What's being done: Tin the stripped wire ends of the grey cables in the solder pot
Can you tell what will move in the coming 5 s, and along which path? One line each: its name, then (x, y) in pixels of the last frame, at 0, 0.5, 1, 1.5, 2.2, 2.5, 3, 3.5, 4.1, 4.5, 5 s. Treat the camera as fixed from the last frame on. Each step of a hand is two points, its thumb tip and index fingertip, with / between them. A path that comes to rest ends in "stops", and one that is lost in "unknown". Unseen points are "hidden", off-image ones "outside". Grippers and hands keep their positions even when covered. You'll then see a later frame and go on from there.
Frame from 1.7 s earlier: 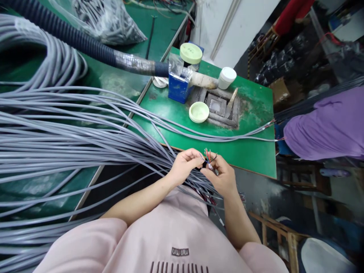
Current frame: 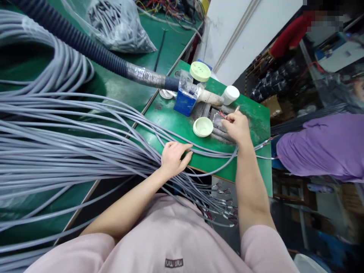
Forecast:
grey cable with stripped coloured wires: (233, 156) (231, 151) (237, 148) (266, 202) hidden hidden hidden hidden hidden hidden hidden
grey cable with stripped coloured wires: (256, 148) (256, 148) (256, 148) (256, 148) (247, 167) (247, 178) (215, 198) (209, 211) (205, 204) (202, 207) (200, 200)
left hand: (191, 153)/(193, 147) (190, 152)/(193, 149) (190, 153)/(193, 150) (193, 154)/(193, 153) (219, 163)/(217, 162) (206, 181)/(206, 179) (220, 185)/(217, 184) (215, 201)/(215, 202) (210, 185)/(205, 181) (208, 177)/(203, 172) (206, 174)/(203, 173)
right hand: (221, 121)/(226, 125) (225, 123)/(229, 126) (230, 122)/(232, 128) (280, 180)/(269, 183) (240, 171)/(228, 164) (284, 163)/(283, 158) (212, 208)/(203, 200) (210, 205)/(195, 217) (201, 190)/(191, 198) (196, 188)/(189, 197) (195, 186)/(188, 196)

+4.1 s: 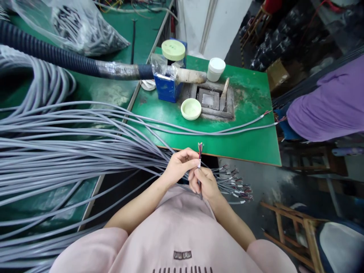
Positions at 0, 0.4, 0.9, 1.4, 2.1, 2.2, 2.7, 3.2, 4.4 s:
grey cable with stripped coloured wires: (200, 180) (197, 183) (195, 177) (205, 182) (205, 168) (210, 163) (215, 134) (215, 135) (231, 126)
left hand: (201, 161)/(198, 159) (198, 154)/(194, 151) (197, 152)/(195, 152) (200, 159)/(198, 158) (199, 151)/(196, 152) (193, 146)/(191, 144) (174, 136)/(175, 134) stops
right hand: (195, 169)/(189, 179) (191, 168)/(187, 178) (190, 167)/(186, 177) (201, 154)/(194, 157) (200, 144)/(198, 147) (203, 136)/(201, 142) (196, 103)/(202, 110) (193, 107)/(194, 112) (218, 96)/(218, 96)

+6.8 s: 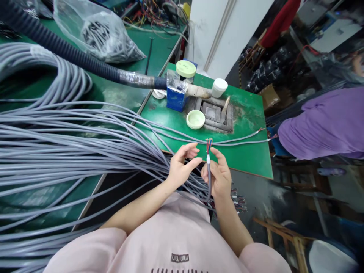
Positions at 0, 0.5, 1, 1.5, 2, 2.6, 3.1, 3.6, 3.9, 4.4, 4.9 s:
grey cable with stripped coloured wires: (209, 176) (199, 190) (196, 191) (195, 190) (198, 189) (198, 189) (198, 184) (193, 178) (193, 178) (205, 178) (247, 134)
left hand: (202, 159)/(200, 149) (207, 172)/(209, 179) (203, 175)/(206, 181) (201, 174)/(205, 180) (204, 172)/(205, 176) (205, 175)/(202, 176) (203, 170)/(200, 171) (194, 162)/(197, 165) (193, 161)/(197, 164) (195, 154)/(198, 153) (167, 136)/(169, 134)
right hand: (209, 163)/(210, 150) (214, 164)/(205, 162) (210, 160)/(213, 157) (208, 160)/(203, 157) (222, 145)/(223, 152) (221, 142)/(216, 149) (205, 155)/(203, 161) (212, 160)/(208, 160) (208, 165)/(205, 162) (198, 171)/(193, 165) (220, 111)/(214, 111)

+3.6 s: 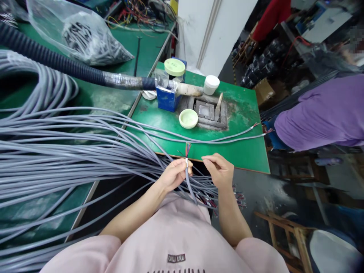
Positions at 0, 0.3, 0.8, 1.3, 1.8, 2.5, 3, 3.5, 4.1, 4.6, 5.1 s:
grey cable with stripped coloured wires: (188, 180) (187, 179) (199, 179) (238, 131) (230, 124) (246, 113) (243, 114) (240, 114) (214, 175) (207, 178) (199, 184)
left hand: (187, 163)/(191, 165) (186, 162)/(191, 164) (187, 155)/(191, 153) (159, 138)/(161, 136) (162, 140)/(164, 139) (162, 141)/(164, 139) (162, 141)/(163, 139) (162, 141)/(163, 139) (182, 150)/(187, 150) (197, 167)/(197, 173) (197, 161)/(193, 173)
right hand: (205, 160)/(201, 160) (202, 165)/(198, 162) (192, 172)/(185, 166) (210, 109)/(205, 110) (197, 104)/(194, 108) (215, 94)/(211, 98) (222, 90)/(219, 97) (219, 93)/(217, 100) (203, 169)/(196, 162) (202, 178)/(197, 182) (192, 181)/(190, 184)

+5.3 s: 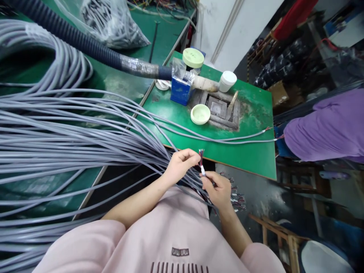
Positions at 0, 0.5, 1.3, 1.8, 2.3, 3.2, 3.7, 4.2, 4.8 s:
grey cable with stripped coloured wires: (209, 180) (208, 177) (210, 177) (211, 177) (231, 159) (237, 139) stops
left hand: (202, 156)/(198, 162) (206, 161)/(200, 162) (206, 158)/(202, 159) (205, 156)/(202, 158) (192, 139)/(192, 138) (186, 132)/(186, 130) stops
right hand: (203, 177)/(199, 178) (202, 167)/(201, 169) (205, 158)/(204, 162) (205, 157)/(205, 159) (224, 134)/(226, 137) (223, 110)/(224, 112) (223, 110)/(223, 111) (223, 110)/(223, 110) (221, 106)/(227, 109)

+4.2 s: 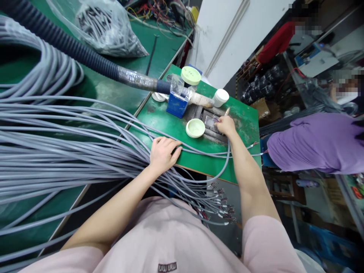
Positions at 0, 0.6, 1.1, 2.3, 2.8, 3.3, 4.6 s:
grey cable with stripped coloured wires: (229, 152) (231, 151) (225, 173) (221, 184) (220, 187) (218, 187) (202, 196)
left hand: (181, 147)/(182, 144) (181, 147)/(182, 145) (182, 148)/(182, 146) (181, 149)/(181, 147) (181, 150)/(181, 147) (182, 153)/(183, 153) (203, 186)/(197, 189)
right hand: (216, 124)/(217, 124) (215, 121)/(221, 124) (211, 146)/(216, 150) (209, 158)/(211, 163) (207, 160)/(209, 164) (208, 160)/(207, 165) (196, 173)/(199, 182)

